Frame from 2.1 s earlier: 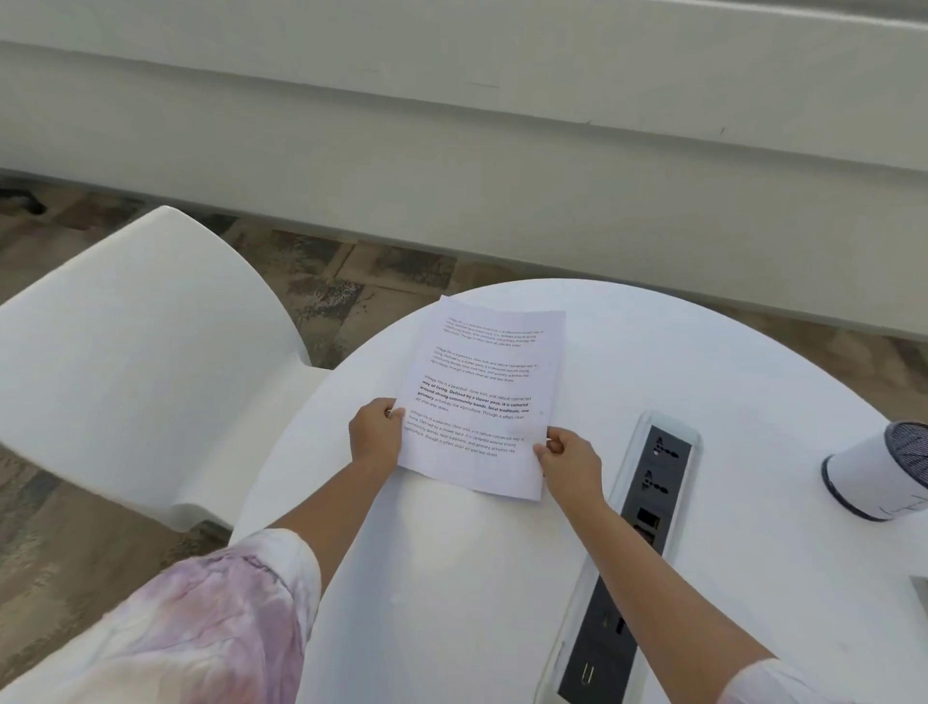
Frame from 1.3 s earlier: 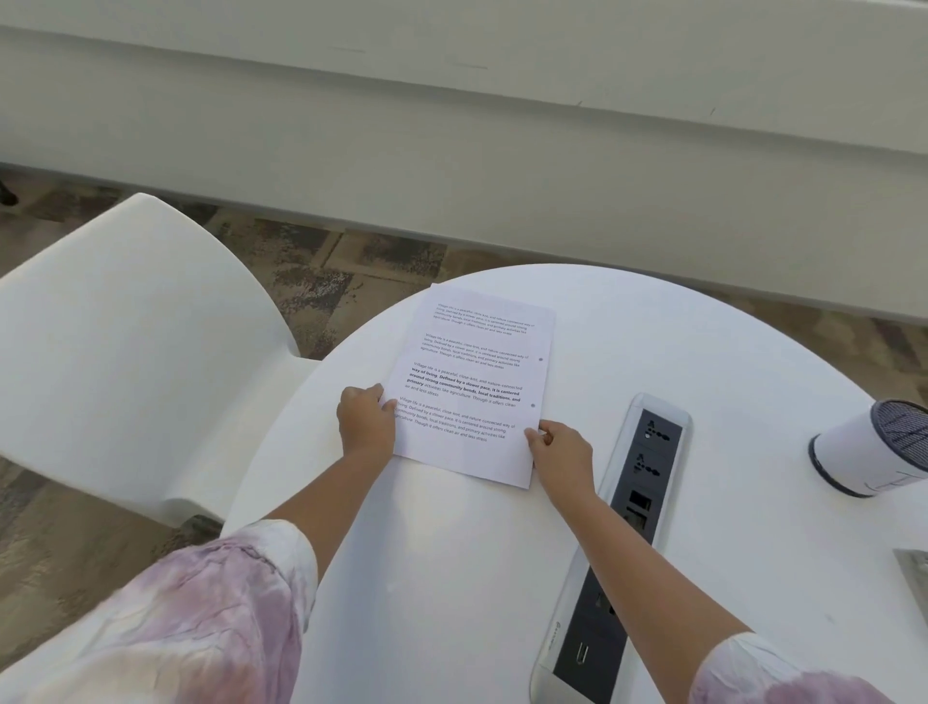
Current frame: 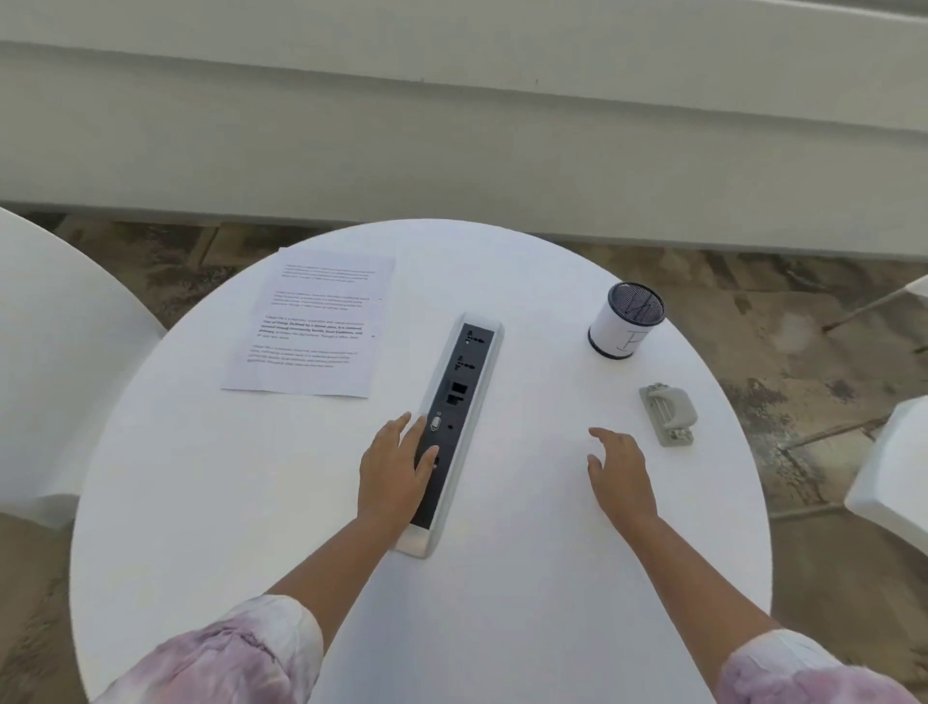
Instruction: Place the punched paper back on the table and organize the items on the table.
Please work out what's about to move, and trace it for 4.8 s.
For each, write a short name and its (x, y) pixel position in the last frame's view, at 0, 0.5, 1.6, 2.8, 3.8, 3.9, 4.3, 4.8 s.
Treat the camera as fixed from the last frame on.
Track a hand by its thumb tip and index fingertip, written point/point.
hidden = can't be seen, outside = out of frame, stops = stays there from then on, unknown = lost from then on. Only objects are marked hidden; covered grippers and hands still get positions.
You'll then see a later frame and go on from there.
right hand: (597, 457)/(591, 431) (622, 469)/(600, 451) (621, 452)/(616, 460) (652, 295)/(640, 294) (647, 307)/(635, 301) (629, 337)/(619, 332) (602, 469)/(599, 459) (605, 465)/(600, 466)

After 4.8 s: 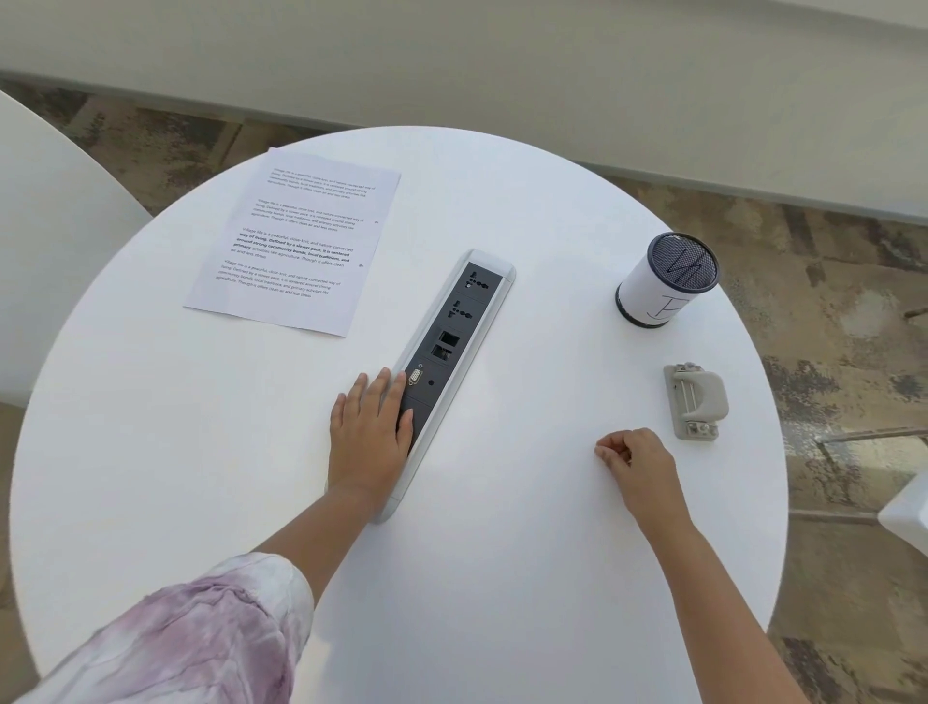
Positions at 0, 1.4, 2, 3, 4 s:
right hand: (604, 449)/(597, 449) (615, 425)/(608, 431) (609, 435)/(607, 433) (610, 434)/(608, 436) (707, 261)/(697, 266)

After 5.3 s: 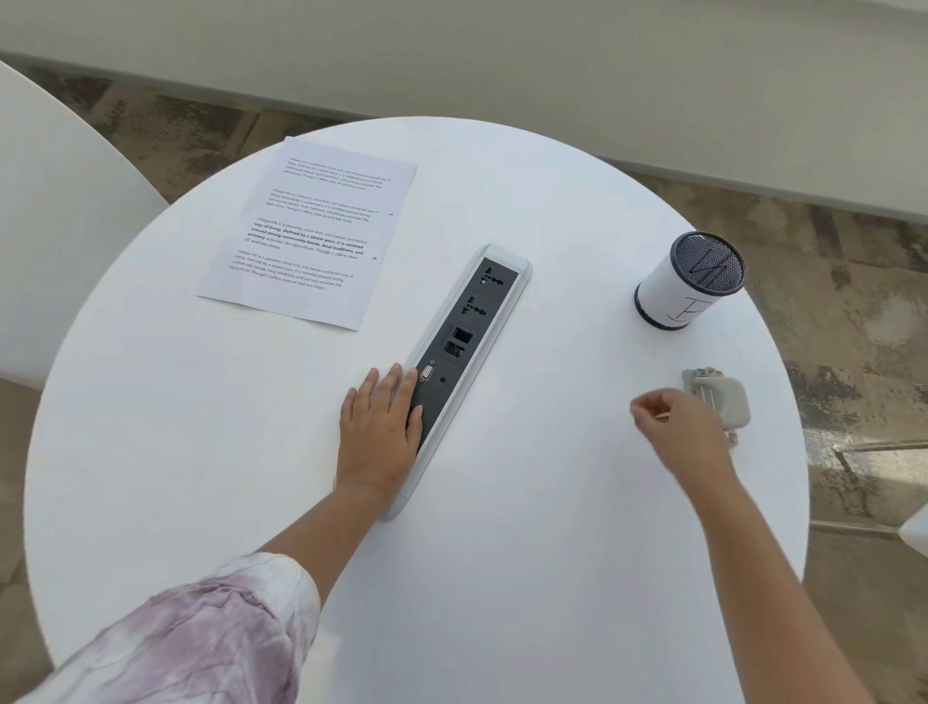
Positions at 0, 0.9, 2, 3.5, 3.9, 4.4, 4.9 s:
right hand: (638, 409)/(633, 410) (629, 436)/(624, 441) (632, 432)/(629, 439) (739, 253)/(731, 260) (727, 249)/(725, 258) (726, 247)/(724, 255) (721, 235)/(720, 256)

